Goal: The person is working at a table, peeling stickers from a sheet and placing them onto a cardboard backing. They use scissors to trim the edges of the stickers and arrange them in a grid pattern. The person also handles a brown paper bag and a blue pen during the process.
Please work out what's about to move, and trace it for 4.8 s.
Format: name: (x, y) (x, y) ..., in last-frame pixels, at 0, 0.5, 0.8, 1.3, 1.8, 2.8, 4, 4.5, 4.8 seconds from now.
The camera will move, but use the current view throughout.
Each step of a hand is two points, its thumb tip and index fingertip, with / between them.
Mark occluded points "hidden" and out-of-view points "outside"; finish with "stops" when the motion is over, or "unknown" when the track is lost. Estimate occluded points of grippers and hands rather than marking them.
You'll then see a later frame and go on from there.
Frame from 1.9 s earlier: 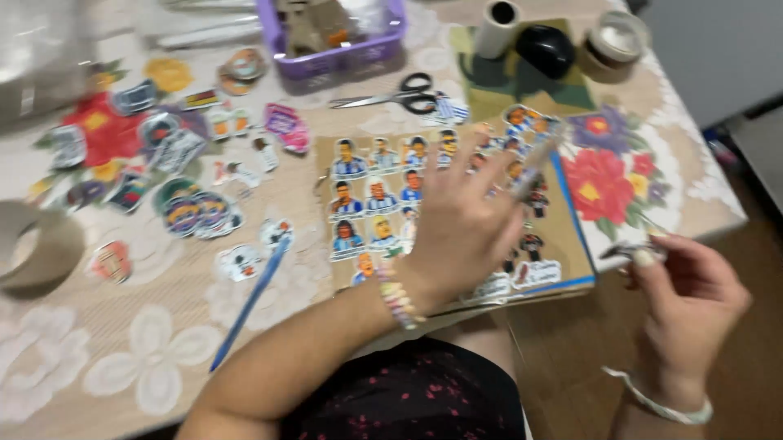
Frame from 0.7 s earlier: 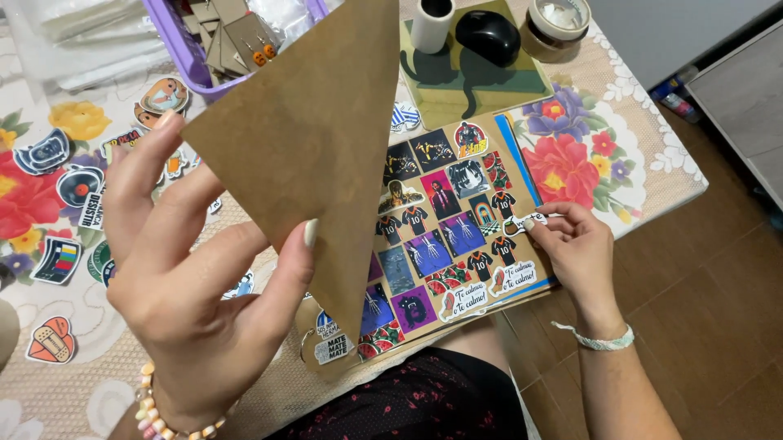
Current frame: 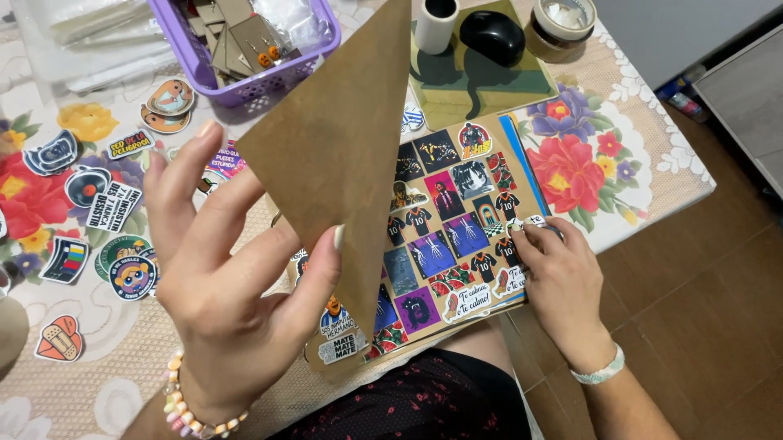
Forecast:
red-lettered 'No hay plata' sticker: (168, 218) (168, 218) (168, 218) (168, 218) (168, 218) (151, 236) (177, 306) (475, 241) (572, 279)
left hand: (330, 220)/(294, 263) (462, 286)/(452, 246) (231, 312)/(312, 171) (18, 434)/(174, 290) (132, 264)/(137, 250) (139, 249)/(137, 257) (194, 333)/(176, 329) (365, 284)/(362, 279) (468, 291)/(489, 284)
right hand: (541, 259)/(518, 228) (545, 251)/(523, 228) (597, 209)/(592, 200) (288, 383)/(269, 343) (321, 302)/(297, 287) (230, 332)/(208, 301) (213, 308)/(186, 289) (484, 254)/(480, 235) (577, 268)/(586, 234)

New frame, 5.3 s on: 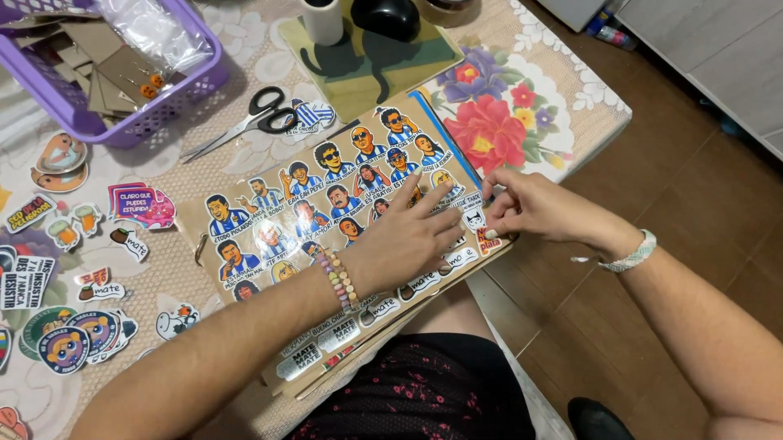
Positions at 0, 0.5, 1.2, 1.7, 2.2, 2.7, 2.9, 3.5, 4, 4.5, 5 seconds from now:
red-lettered 'No hay plata' sticker: (489, 241) (490, 241) (505, 245) (493, 239) (489, 241) (485, 241) (486, 239) (480, 261) stops
left hand: (448, 264)/(461, 230) (450, 264)/(463, 229) (450, 261)/(464, 229) (449, 262)/(464, 228) (450, 262)/(462, 229) (450, 262)/(463, 230) (453, 263)/(465, 230) (409, 341)/(404, 322) (236, 397)/(227, 403) (469, 289)/(448, 297) (455, 274)/(438, 277)
right hand: (487, 234)/(483, 203) (488, 237)/(482, 206) (503, 240)/(500, 213) (501, 238)/(507, 224) (500, 239)/(513, 226) (492, 238)/(509, 227) (505, 242)/(500, 236) (531, 234)/(527, 219) (520, 246)/(508, 242) (509, 257)/(499, 248) (525, 228)/(526, 229)

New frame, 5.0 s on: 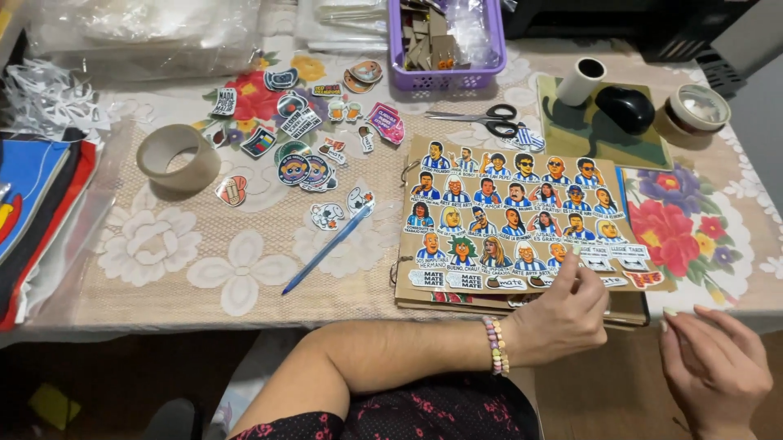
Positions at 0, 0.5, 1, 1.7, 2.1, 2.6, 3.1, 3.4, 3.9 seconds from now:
ring-bound brown sticker album: (516, 227) (519, 227) (525, 233) (509, 233) (501, 230) (501, 236) (506, 236) (513, 235) (535, 232)
left hand: (597, 301)/(575, 298) (590, 304)/(579, 302) (573, 259)/(559, 272) (225, 242)/(221, 260) (207, 266)/(205, 277) (215, 268)/(211, 276) (360, 266)/(341, 264) (406, 267)/(405, 264) (449, 247)/(444, 237)
right hand: (669, 318)/(671, 318) (697, 319)/(699, 317) (730, 296)/(735, 290) (446, 147)/(441, 141) (424, 150)/(434, 153) (431, 138)/(447, 151) (437, 133)/(448, 147) (439, 133)/(449, 146) (467, 99)/(455, 108)

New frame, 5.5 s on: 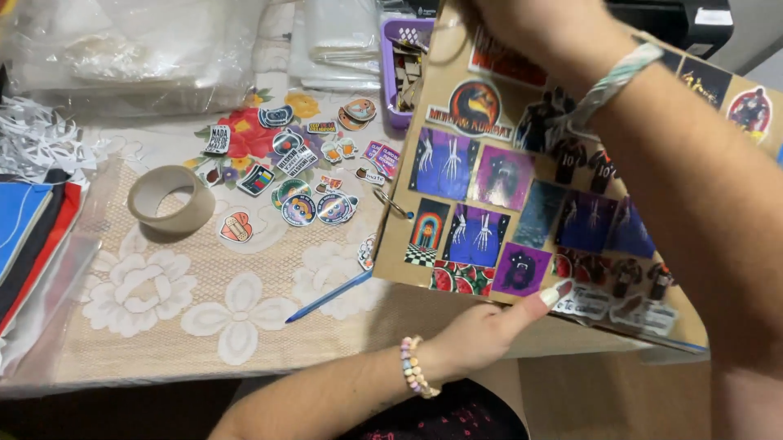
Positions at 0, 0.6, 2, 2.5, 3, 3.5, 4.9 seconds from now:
ring-bound brown sticker album: (557, 183) (516, 242) (509, 244) (522, 251) (514, 234) stops
left hand: (550, 296)/(504, 317) (510, 313)/(528, 298) (511, 299)/(537, 311) (377, 223)/(469, 240) (320, 202)/(406, 200) (312, 218)/(377, 219) (358, 159)/(364, 154)
right hand: outside/(474, 30) (378, 165)/(407, 179) (592, 205)/(578, 207) (596, 211)/(586, 200) (448, 281)/(438, 267) (408, 273)/(394, 280) unknown

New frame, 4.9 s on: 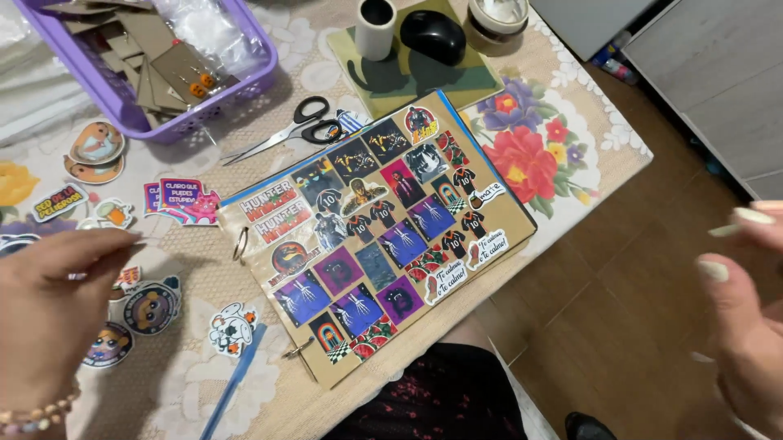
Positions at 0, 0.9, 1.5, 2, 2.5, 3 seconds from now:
white mate sticker: hidden (344, 388) (244, 358) (425, 225) (502, 213) (491, 213)
left hand: (136, 247)/(137, 238) (322, 439)/(313, 423) outside/(211, 381) (379, 287)/(358, 271) (476, 245)/(474, 215) (480, 243)/(491, 204)

